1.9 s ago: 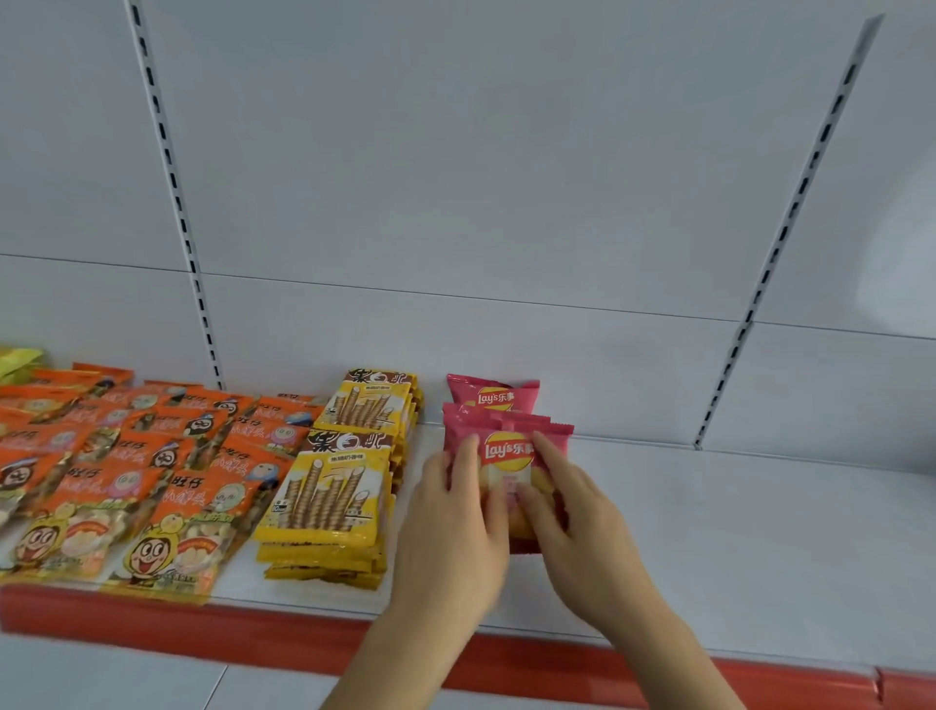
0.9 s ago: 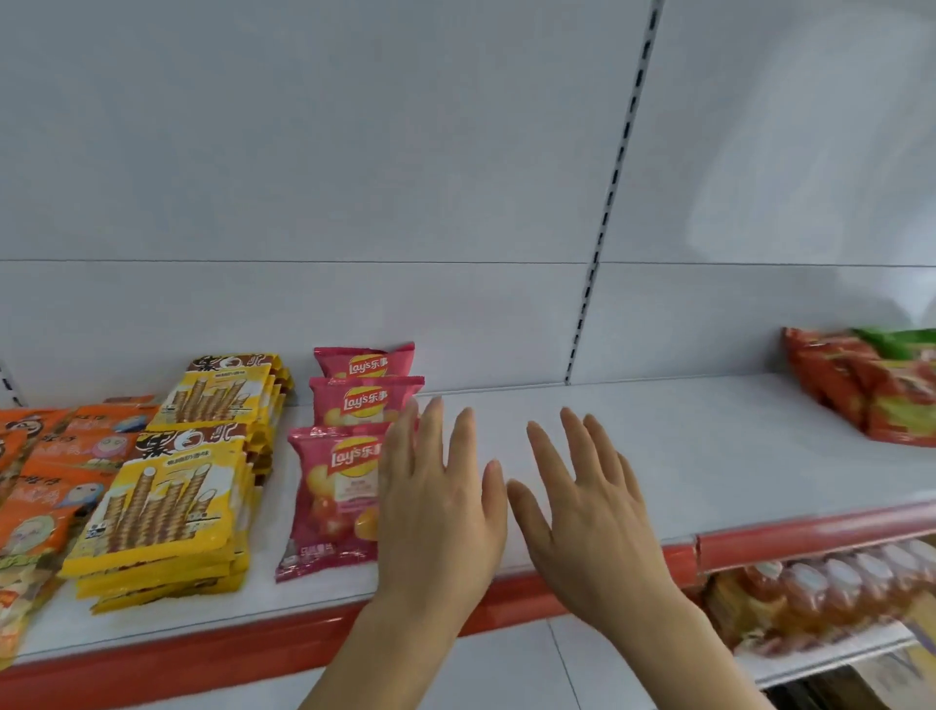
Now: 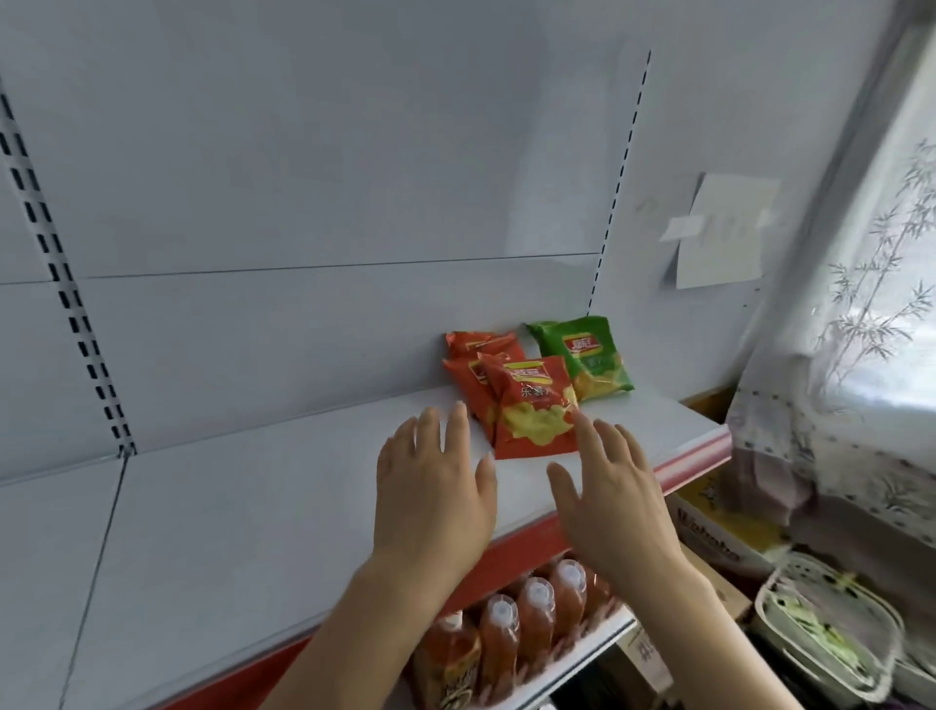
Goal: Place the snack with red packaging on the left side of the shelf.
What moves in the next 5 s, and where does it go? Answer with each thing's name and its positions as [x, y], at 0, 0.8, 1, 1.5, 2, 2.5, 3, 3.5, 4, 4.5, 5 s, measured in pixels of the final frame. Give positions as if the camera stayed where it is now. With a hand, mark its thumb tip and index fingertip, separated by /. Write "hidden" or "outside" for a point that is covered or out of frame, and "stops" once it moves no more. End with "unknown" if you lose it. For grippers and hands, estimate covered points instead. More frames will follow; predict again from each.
red chip bag: [532, 407] [497, 398] [467, 418] [435, 416] [419, 383] [341, 395] hidden hidden hidden hidden hidden
red chip bag: [477, 386] [477, 386] [492, 394] [512, 354] [458, 406] [390, 419] [274, 485] outside outside outside outside
red chip bag: [483, 348] [483, 348] [483, 348] [483, 348] [483, 348] [487, 370] [384, 409] outside outside outside outside
left hand: [486, 447]/[453, 390] [512, 362]/[479, 369] [467, 378]/[424, 380] [425, 393]/[395, 378] [491, 364]/[437, 359] [415, 374]/[360, 383] [331, 401]/[236, 430] outside outside outside outside
right hand: [552, 458]/[581, 403] [553, 409]/[536, 371] [539, 374]/[538, 342] [551, 358]/[557, 318] [522, 380]/[502, 347] [486, 385]/[489, 342] [390, 458]/[381, 371] outside outside outside outside

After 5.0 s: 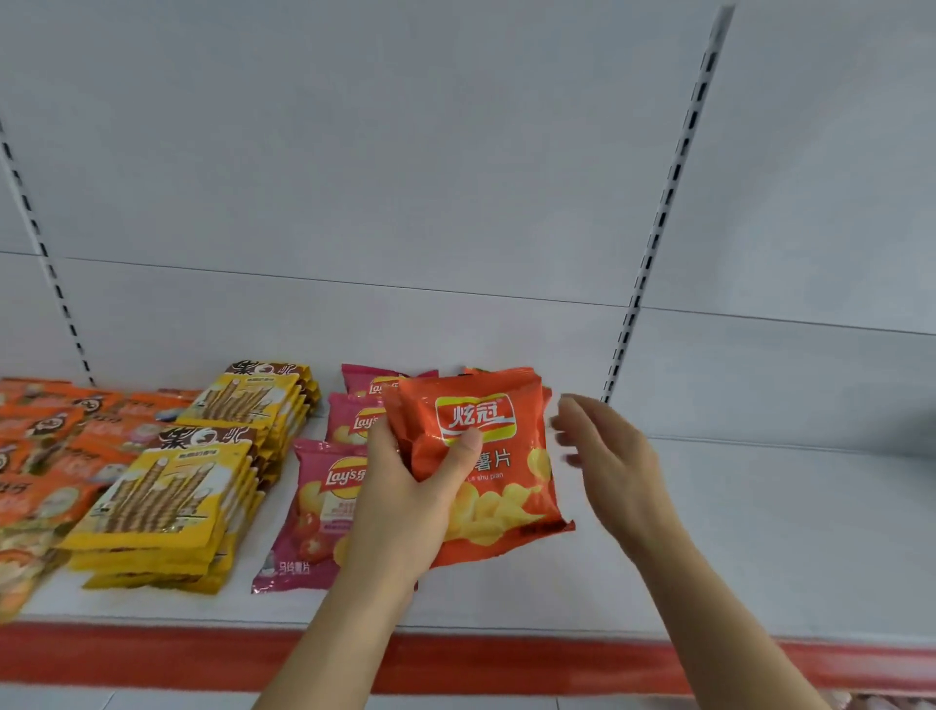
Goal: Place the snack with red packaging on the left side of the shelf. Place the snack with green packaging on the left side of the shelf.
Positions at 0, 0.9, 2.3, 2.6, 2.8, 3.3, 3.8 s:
red chip bag: hidden [444, 482] [511, 523] [498, 517] stops
red chip bag: [481, 464] [515, 445] [492, 439] stops
left hand: [485, 422]/[437, 406] [412, 438]/[377, 411] [486, 527]/[471, 490] [532, 503]/[502, 444] [624, 512]/[581, 456] outside outside
right hand: [566, 404]/[556, 396] [500, 459]/[515, 418] [533, 524]/[534, 455] [573, 512]/[590, 453] [678, 538]/[695, 474] outside outside

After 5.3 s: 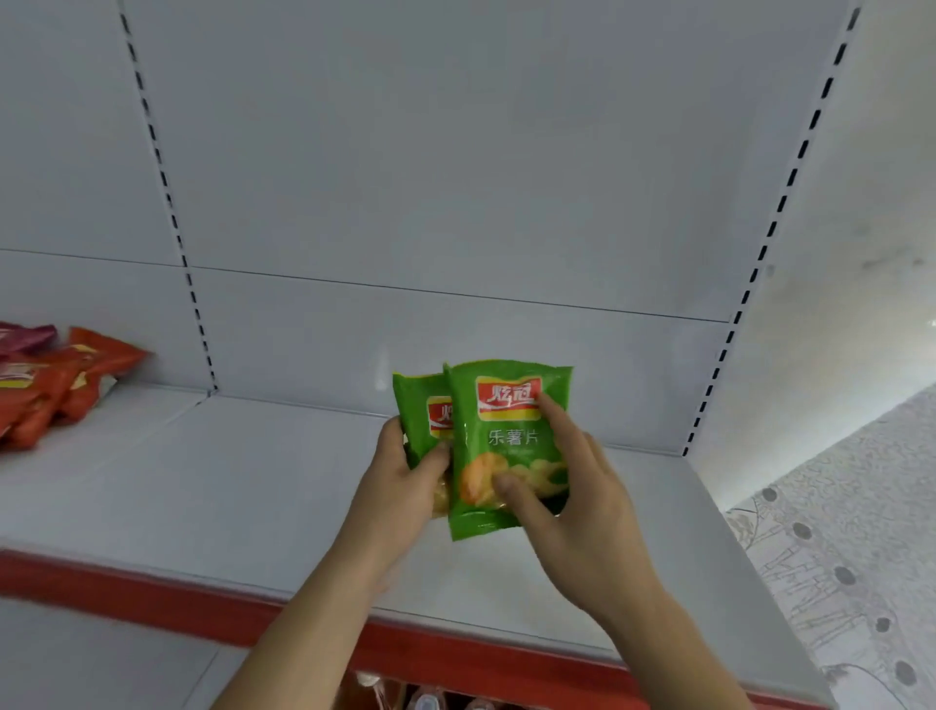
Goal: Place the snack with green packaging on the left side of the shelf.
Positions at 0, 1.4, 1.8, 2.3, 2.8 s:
green chip bag: [427, 439] [16, 396] [36, 397] [69, 399] [143, 427]
green chip bag: [506, 445] [170, 372] [178, 366] [145, 365] [109, 364]
left hand: [447, 435]/[440, 417] outside outside outside/[9, 352] [69, 436]/[102, 388]
right hand: [503, 478]/[543, 389] [150, 398]/[195, 345] [152, 408]/[189, 359] outside/[25, 356] [48, 434]/[152, 396]

